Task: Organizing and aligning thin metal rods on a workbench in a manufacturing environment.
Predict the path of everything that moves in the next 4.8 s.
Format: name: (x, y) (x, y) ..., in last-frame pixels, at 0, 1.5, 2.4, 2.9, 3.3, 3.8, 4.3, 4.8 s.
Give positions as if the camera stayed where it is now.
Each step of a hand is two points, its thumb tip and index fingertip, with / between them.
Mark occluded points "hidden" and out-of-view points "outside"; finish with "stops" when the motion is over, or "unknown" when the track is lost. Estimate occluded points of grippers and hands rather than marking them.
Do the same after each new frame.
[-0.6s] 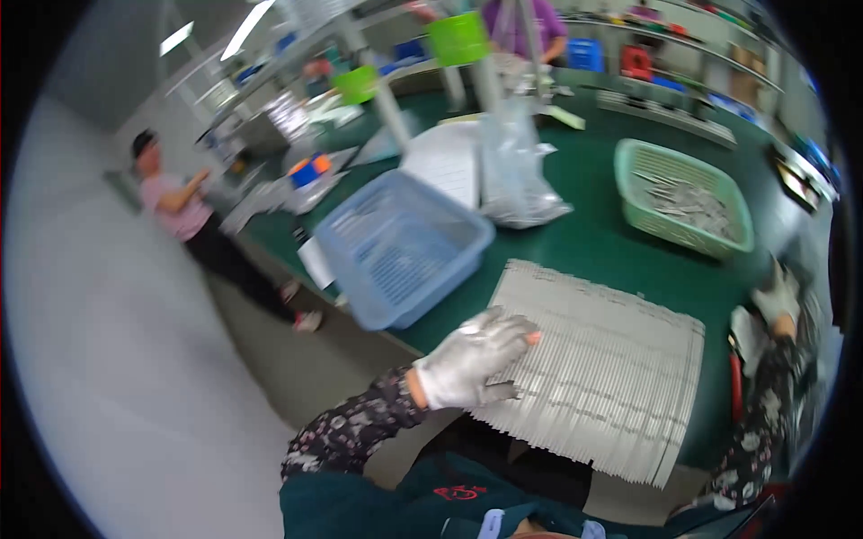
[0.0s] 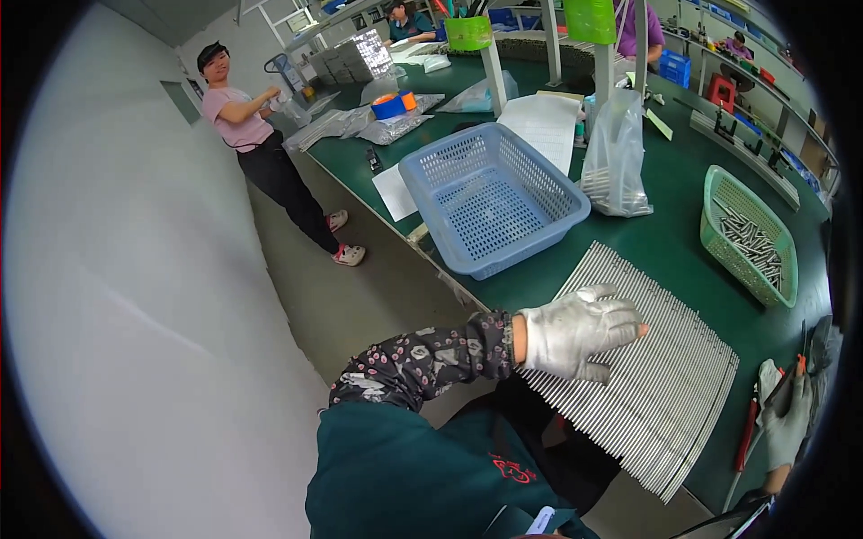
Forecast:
row of long thin metal rods: (634, 369) (641, 366) (662, 372) (655, 370) (655, 366) (657, 372) (654, 368) (650, 365)
small dark rectangular block: (782, 398) (721, 499) (697, 503) (658, 524) (636, 488) (657, 514) (667, 537) (610, 472)
left hand: (598, 381)/(649, 327) (583, 348)/(616, 314) (672, 454)/(709, 448) (670, 464)/(697, 453) (669, 462)/(696, 452) (676, 470)/(704, 464) stops
right hand: (781, 414)/(804, 376) (711, 507)/(742, 491) (685, 505)/(719, 494) (650, 521)/(682, 511) (635, 508)/(666, 492) (647, 521)/(677, 510) (654, 526)/(682, 517) (626, 501)/(657, 483)

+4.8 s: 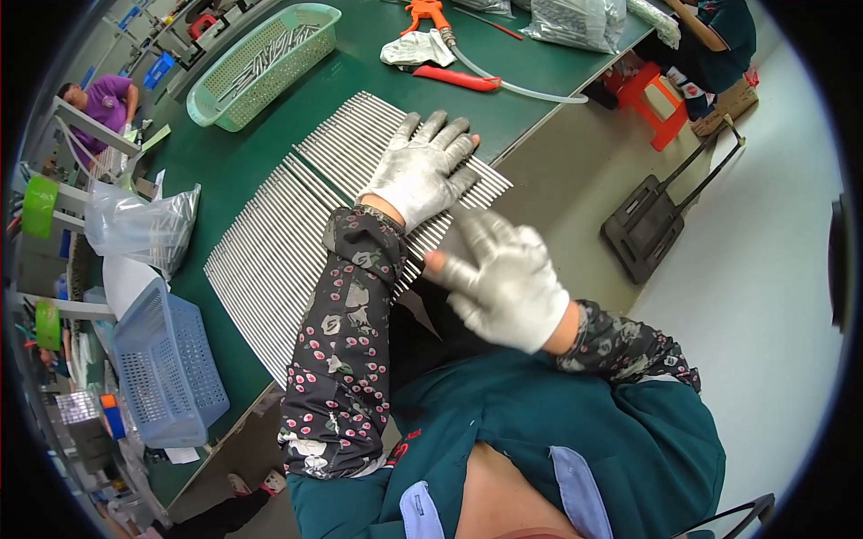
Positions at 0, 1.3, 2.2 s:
small dark rectangular block: (444, 279) (546, 231) (507, 214)
left hand: (474, 174)/(474, 135) (336, 159)/(304, 134) (449, 194)/(441, 145)
right hand: (492, 250)/(472, 212) (548, 245)/(541, 198) (502, 237)/(486, 192)

